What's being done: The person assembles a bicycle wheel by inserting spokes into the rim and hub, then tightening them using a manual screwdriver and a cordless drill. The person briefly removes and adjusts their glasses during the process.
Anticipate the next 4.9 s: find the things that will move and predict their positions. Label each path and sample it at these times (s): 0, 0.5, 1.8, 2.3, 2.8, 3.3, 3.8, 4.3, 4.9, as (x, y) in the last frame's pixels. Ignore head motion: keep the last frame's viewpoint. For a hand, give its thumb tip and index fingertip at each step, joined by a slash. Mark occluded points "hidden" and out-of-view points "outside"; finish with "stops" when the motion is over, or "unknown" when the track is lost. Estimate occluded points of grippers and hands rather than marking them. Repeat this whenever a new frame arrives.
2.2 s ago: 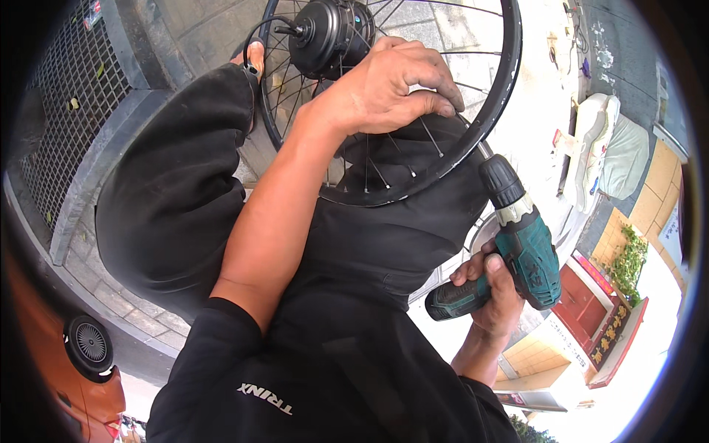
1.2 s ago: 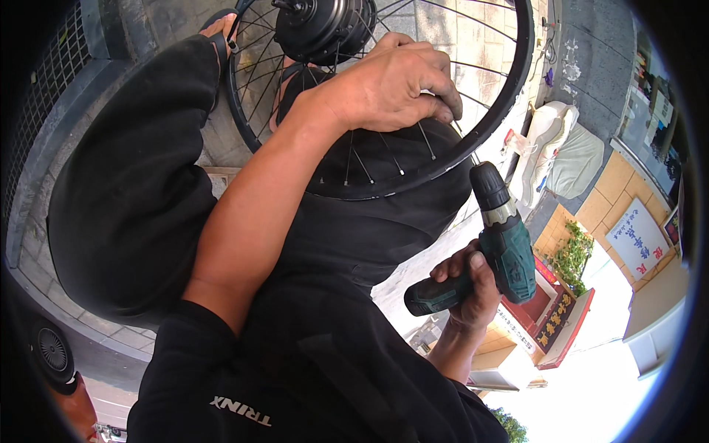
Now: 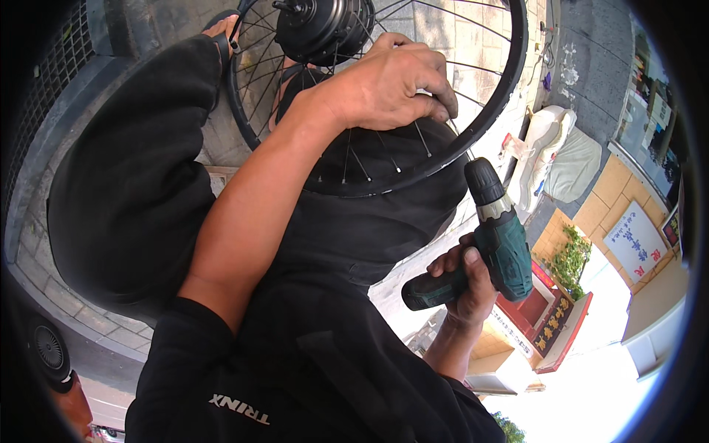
black bicycle wheel with hub motor: (332, 28) (349, 21) (396, 95) (400, 94) (378, 78) (351, 68) stops
teal cordless drill: (498, 244) (515, 206) (485, 246) (477, 256) (495, 258) (504, 256) stops
left hand: (440, 115)/(446, 110) (433, 155)/(441, 110) (438, 188)/(438, 157) (438, 190)/(436, 154) (441, 191)/(444, 155) (456, 194)/(460, 156) stops
right hand: (473, 250)/(465, 237) (494, 208)/(491, 187) (468, 258)/(479, 246) (485, 253)/(500, 234) (513, 249)/(524, 231) (506, 247)/(517, 233) (505, 250)/(516, 236) stops

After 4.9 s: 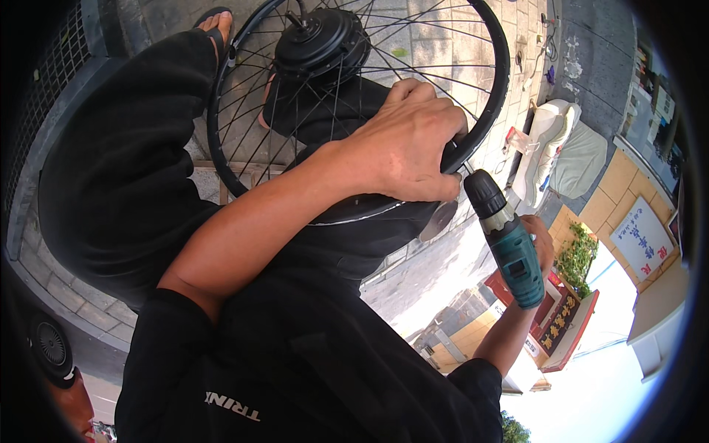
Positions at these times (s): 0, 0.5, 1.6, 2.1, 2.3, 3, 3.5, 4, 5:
black bicycle wheel with hub motor: (326, 50) (326, 50) (355, 61) (360, 70) (366, 72) (365, 76) (348, 61) (333, 60) (331, 60)
teal cordless drill: (508, 246) (508, 246) (522, 216) (511, 197) (517, 214) (473, 229) (493, 230) (497, 248) (499, 244)
left hand: (448, 176)/(448, 141) (446, 176)/(448, 139) (390, 186)/(404, 137) (381, 184)/(403, 135) (384, 182)/(406, 139) (380, 180)/(402, 131) (395, 189)/(415, 136) (406, 199)/(425, 148) (406, 199)/(423, 148)
right hand: (502, 238)/(512, 226) (499, 239)/(508, 226) (513, 236)/(526, 214) (505, 226)/(530, 201) (508, 243)/(528, 218) (460, 253)/(479, 222) (472, 251)/(480, 234) (471, 263)/(478, 249) (471, 263)/(475, 250)

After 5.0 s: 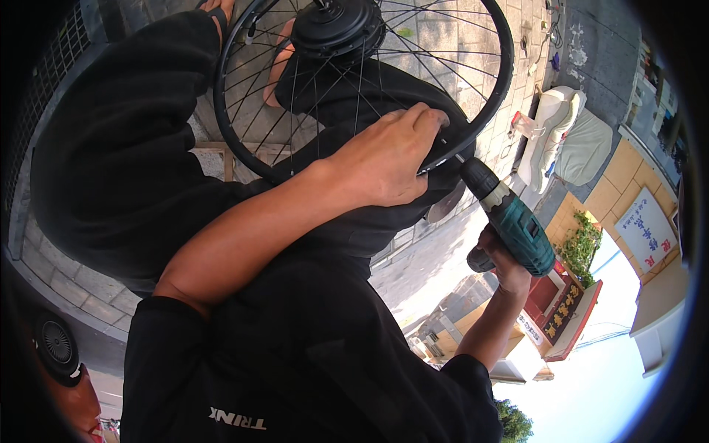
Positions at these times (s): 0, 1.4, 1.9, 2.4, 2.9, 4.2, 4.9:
black bicycle wheel with hub motor: (340, 31) (348, 29) (373, 77) (368, 63) (371, 63) (343, 41) (342, 41)
teal cordless drill: (512, 221) (519, 206) (550, 174) (531, 215) (525, 224) (558, 232) (558, 232)
left hand: (419, 171)/(436, 119) (432, 153)/(451, 112) (433, 147)/(446, 83) (412, 171)/(419, 121) (417, 176)/(418, 133) (434, 193)/(441, 125) (431, 190)/(446, 124)
right hand: (484, 240)/(488, 228) (492, 223)/(500, 209) (520, 200)/(524, 181) (509, 230)/(529, 215) (492, 247)/(503, 226) (526, 264)/(532, 229) (526, 263)/(533, 228)

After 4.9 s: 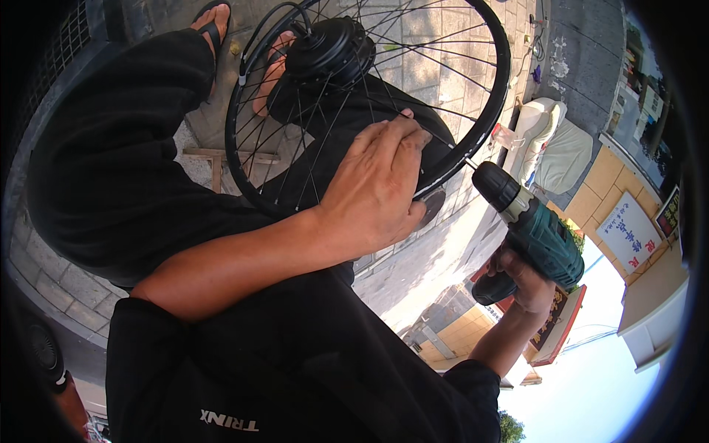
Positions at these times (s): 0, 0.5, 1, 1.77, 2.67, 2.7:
black bicycle wheel with hub motor: (335, 55) (334, 56) (332, 56) (377, 84) (392, 90) (392, 90)
teal cordless drill: (534, 230) (534, 230) (533, 230) (482, 246) (455, 254) (453, 255)
left hand: (412, 194)/(426, 133) (412, 193)/(428, 134) (412, 193)/(427, 134) (414, 175)/(415, 140) (423, 174)/(422, 139) (422, 174)/(422, 139)
right hand: (504, 260)/(510, 228) (503, 262)/(510, 228) (503, 259)/(508, 228) (454, 264)/(466, 245) (446, 274)/(460, 253) (446, 273)/(460, 253)

